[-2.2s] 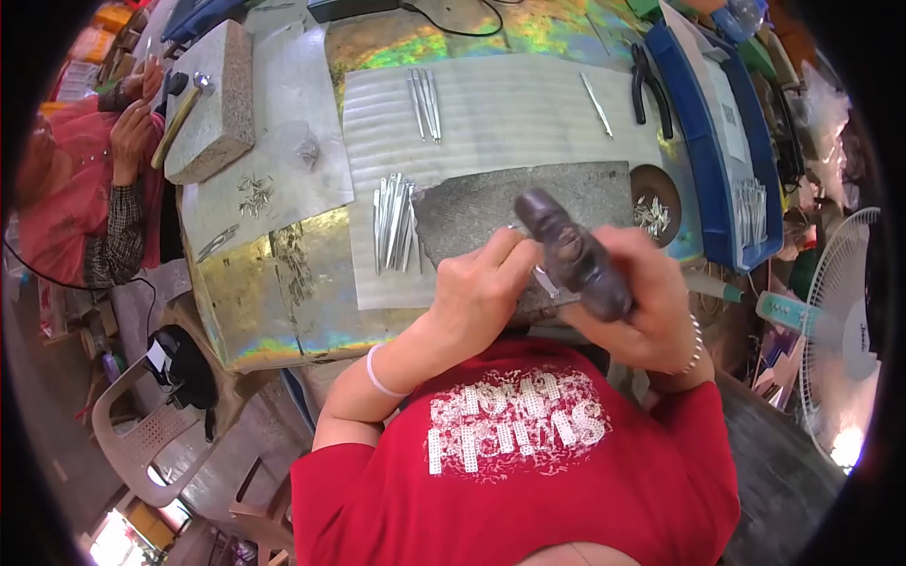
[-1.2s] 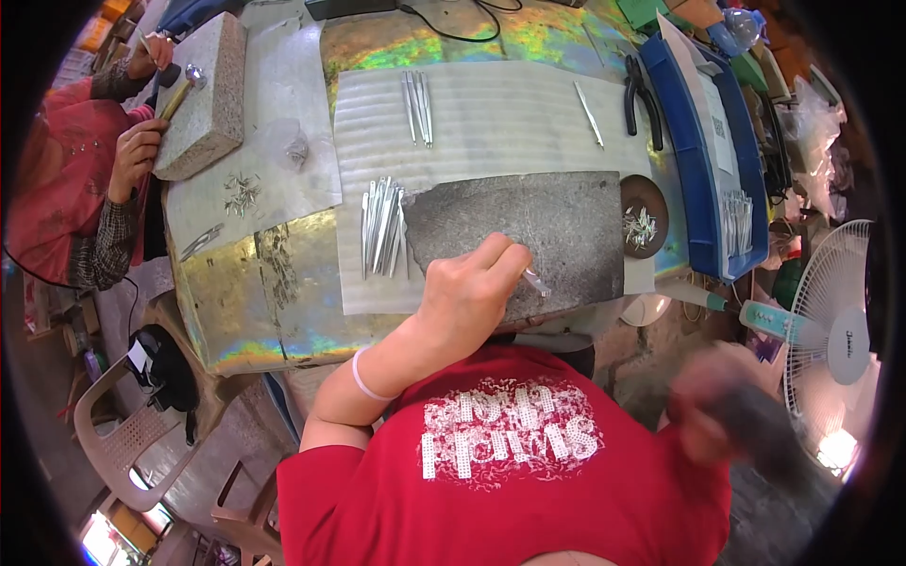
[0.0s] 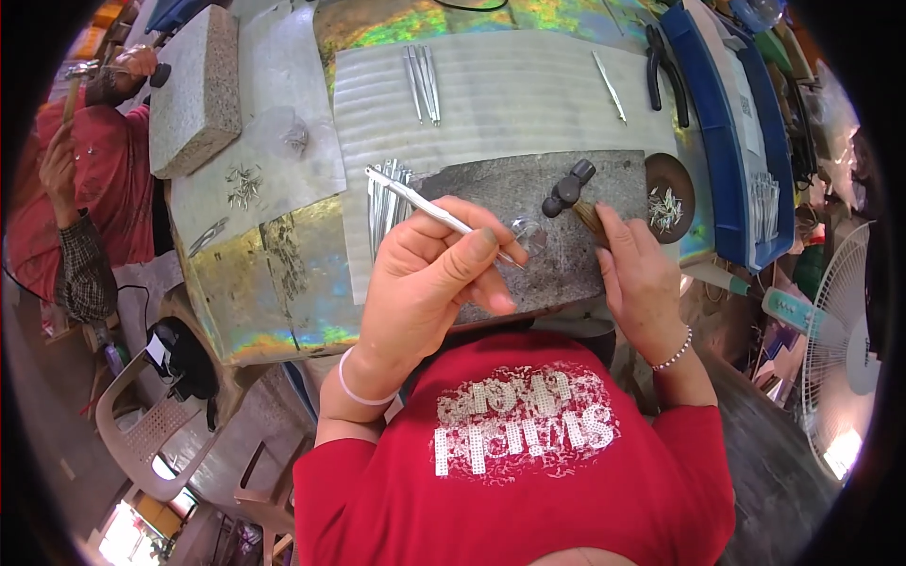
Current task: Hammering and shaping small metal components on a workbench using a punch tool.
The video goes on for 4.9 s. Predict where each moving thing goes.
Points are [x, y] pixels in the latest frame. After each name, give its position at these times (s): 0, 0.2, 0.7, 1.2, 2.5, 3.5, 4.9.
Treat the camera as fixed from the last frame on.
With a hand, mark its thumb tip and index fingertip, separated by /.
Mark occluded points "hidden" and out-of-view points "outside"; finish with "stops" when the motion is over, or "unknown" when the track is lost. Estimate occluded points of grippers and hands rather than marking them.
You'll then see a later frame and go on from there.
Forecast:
slim silver metal handle: [442, 215] [465, 212] [478, 249] [542, 243] [566, 293] [562, 303] [584, 318]
slim silver metal handle with pointed tip: [609, 85] [609, 85] [617, 72] [621, 268] [594, 287] [574, 300] [600, 301]
left hand: [479, 235]/[497, 228] [505, 243]/[503, 206] [494, 259]/[502, 235] [538, 270]/[545, 227] [551, 313]/[557, 298] [592, 288]/[567, 279] [600, 315]/[579, 303]
right hand: [610, 255]/[605, 208] [623, 226]/[622, 184] [618, 88]/[623, 83] [592, 270]/[584, 248] [561, 304]/[576, 286] [591, 228]/[595, 245] [614, 250]/[614, 269]

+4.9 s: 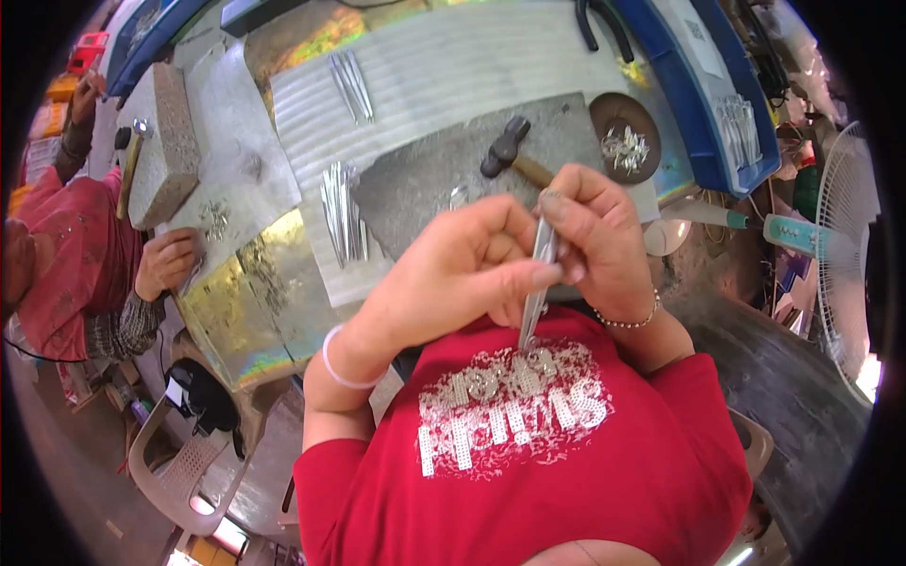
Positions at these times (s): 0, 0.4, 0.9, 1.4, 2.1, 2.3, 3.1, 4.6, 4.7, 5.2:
ball-peen hammer with wooden handle: [527, 167] [527, 167] [527, 167] [543, 181] [549, 198] [550, 204] [579, 213] [537, 153] [534, 152] [541, 153]
slim silver metal handle: [535, 276] [404, 256] [399, 226] [413, 220] [414, 220] [424, 229] [507, 235] [381, 229] [381, 227] [463, 252]
slim silver metal handle with pointed tip: [548, 255] [563, 45] [539, 43] stops
left hand: [549, 269]/[529, 262] [434, 261]/[411, 240] [441, 235]/[441, 223] [453, 222]/[453, 211] [449, 214]/[450, 209] [459, 225]/[458, 211] [472, 238]/[483, 219] [398, 238]/[419, 225] [400, 237]/[418, 222] [448, 263]/[452, 246]
right hand: [550, 198]/[557, 218] [537, 4]/[550, 15] [560, 197]/[559, 148] [575, 221]/[563, 178] [565, 229]/[563, 196] [562, 233]/[560, 197] [591, 279]/[585, 202] [567, 188]/[558, 147] [563, 189]/[554, 149] [508, 233]/[502, 217]

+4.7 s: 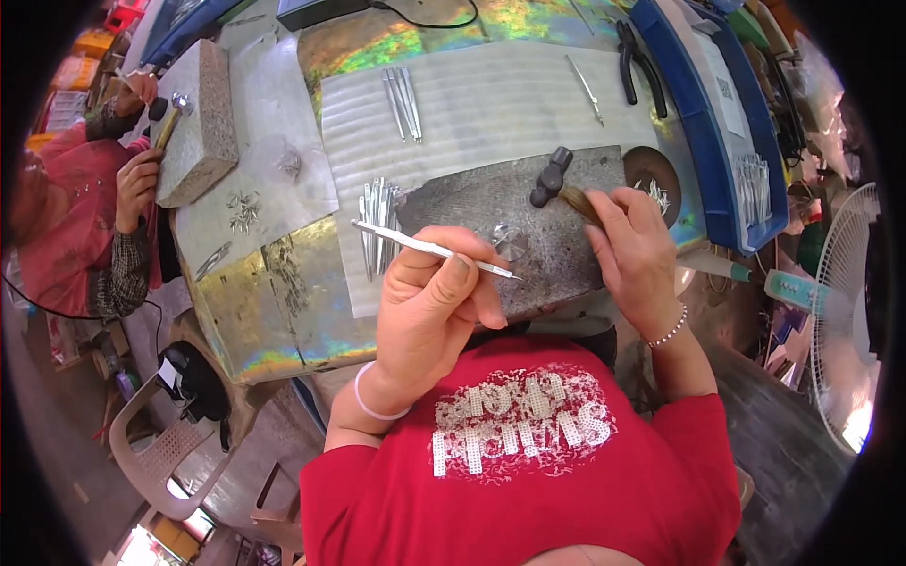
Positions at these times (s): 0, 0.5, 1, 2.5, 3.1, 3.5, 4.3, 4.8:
ball-peen hammer with wooden handle: [573, 197] [581, 199] [581, 199] [581, 199] [581, 199] [572, 194] [605, 223] [662, 174]
slim silver metal handle: [433, 249] [508, 278] [523, 305] [439, 239] [380, 85] [384, 107] stops
slim silver metal handle: hidden hidden hidden hidden hidden hidden [356, 217] [410, 275]
left hand: [455, 262]/[473, 251] [489, 291]/[494, 276] [522, 331]/[510, 313] [404, 241]/[424, 221] [389, 90]/[376, 86] [346, 184]/[339, 172] [344, 227]/[340, 194] [404, 278]/[386, 265]
right hand: [593, 233]/[592, 196] [548, 271]/[545, 255] [517, 293]/[516, 283] [511, 266]/[509, 243] [606, 264]/[608, 253] [599, 229]/[596, 189] [609, 243]/[609, 214] [647, 191]/[653, 188]

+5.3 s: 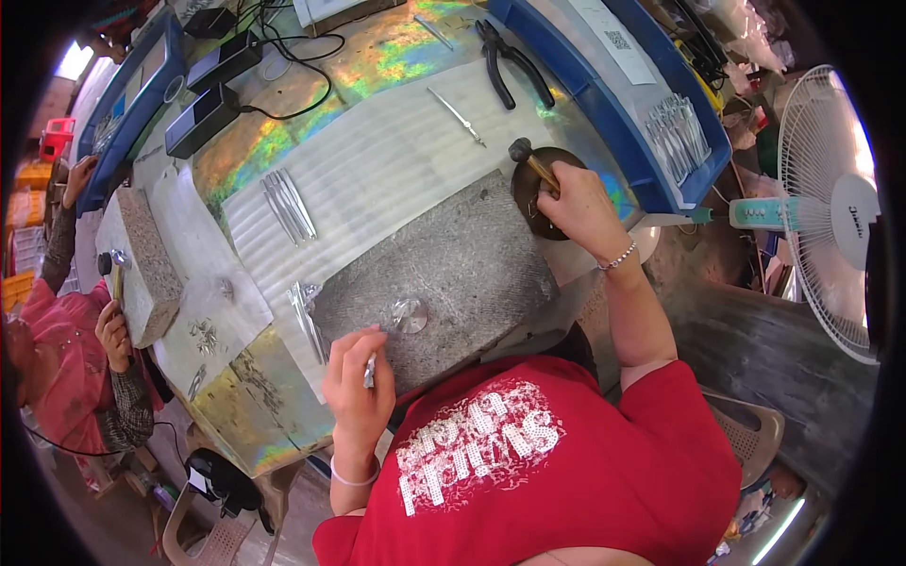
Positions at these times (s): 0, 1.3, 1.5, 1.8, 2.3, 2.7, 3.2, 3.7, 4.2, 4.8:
ball-peen hammer with wooden handle: [538, 168] [439, 304] [443, 303] [447, 308] [443, 290] [441, 286] [465, 277] [465, 280] [485, 312] [433, 354]
slim silver metal handle: [371, 368] [365, 340] [363, 343] [357, 357] [329, 349] [355, 341] [368, 341] [366, 340] [438, 358] [440, 338]
small metal tip piece: hidden [426, 362] [427, 360] [423, 354] [385, 347] [408, 329] hidden hidden hidden hidden
left hand: [373, 352]/[375, 339] [378, 353]/[396, 342] [382, 356]/[397, 344] [403, 362]/[407, 350] [358, 350]/[366, 340] [393, 331]/[397, 324] [398, 329]/[401, 322] [398, 326]/[402, 324] [416, 345]/[423, 325] [422, 336]/[423, 322]
right hand: [547, 189]/[561, 186] [442, 365]/[436, 347] [444, 362]/[438, 344] [447, 355]/[440, 339] [446, 318]/[437, 286] [451, 320]/[441, 278] [478, 307]/[457, 269] [475, 312]/[458, 272] [460, 367]/[449, 336] [483, 385]/[455, 345]

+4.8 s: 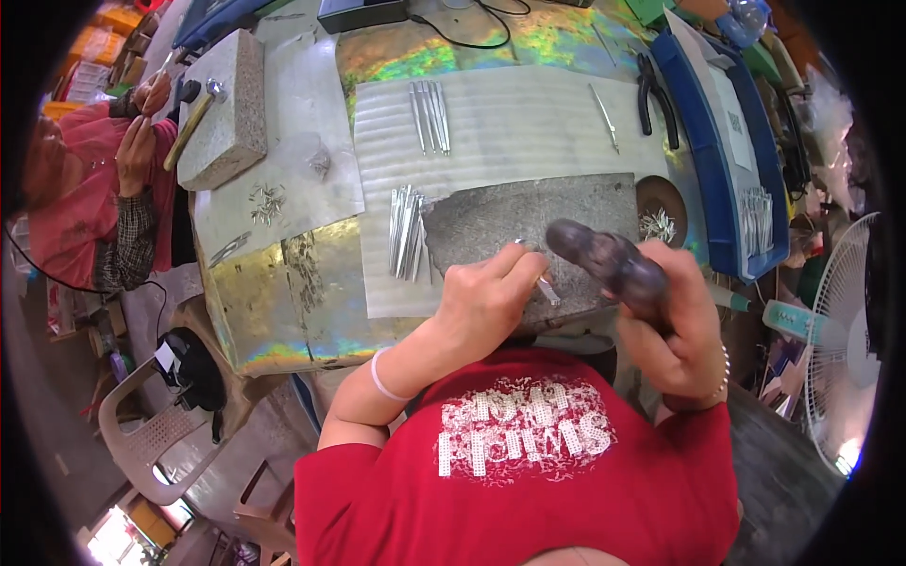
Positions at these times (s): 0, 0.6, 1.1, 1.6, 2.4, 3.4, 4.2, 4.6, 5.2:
ball-peen hammer with wooden handle: [613, 269] [609, 323] [642, 348] [677, 385] [591, 228] stops
slim silver metal handle with pointed tip: [604, 117] [604, 117] [604, 117] [604, 117] [604, 117] [593, 306] [591, 296] stops
slim silver metal handle: [545, 289] [547, 281] [548, 282] [553, 284] [464, 218] [581, 274] [577, 295] [578, 286] [576, 300]
left hand: [524, 282]/[539, 267] [528, 279]/[538, 270] [527, 275]/[539, 267] [525, 285]/[534, 270] [489, 236]/[500, 224] [562, 289]/[583, 265] [565, 320]/[565, 303] [568, 317]/[566, 308] [568, 323]/[569, 312]
right hand: [612, 327]/[620, 274] [635, 364]/[635, 308] [652, 398]/[669, 348] [649, 393]/[645, 346] [617, 259]/[613, 219] [605, 289]/[605, 277] [579, 307]/[593, 288] [581, 297]/[591, 292] [587, 298]/[596, 299]

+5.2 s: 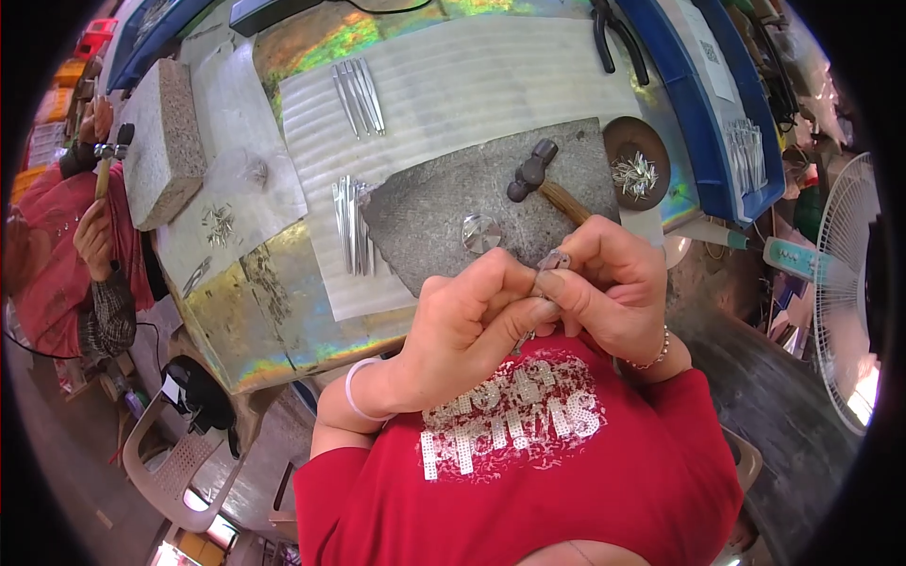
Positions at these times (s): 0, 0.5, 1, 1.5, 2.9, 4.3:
ball-peen hammer with wooden handle: [556, 195] [556, 195] [556, 195] [556, 195] [556, 195] [570, 210]
slim silver metal handle with pointed tip: [558, 265] [554, 283] [551, 288] [552, 272] [572, 285] [560, 54]
slim silver metal handle: [541, 279] [540, 299] [537, 306] [541, 283] [566, 293] [426, 233]
left hand: [535, 306]/[534, 294] [545, 313]/[534, 306] [544, 307]/[526, 303] [570, 269]/[546, 262] [578, 286]/[561, 277] [462, 240]/[462, 232]
right hand: [549, 279]/[562, 277] [553, 288]/[563, 284] [552, 267]/[565, 268] [559, 202]/[566, 222] [588, 221]/[589, 238] [590, 241]/[587, 205]

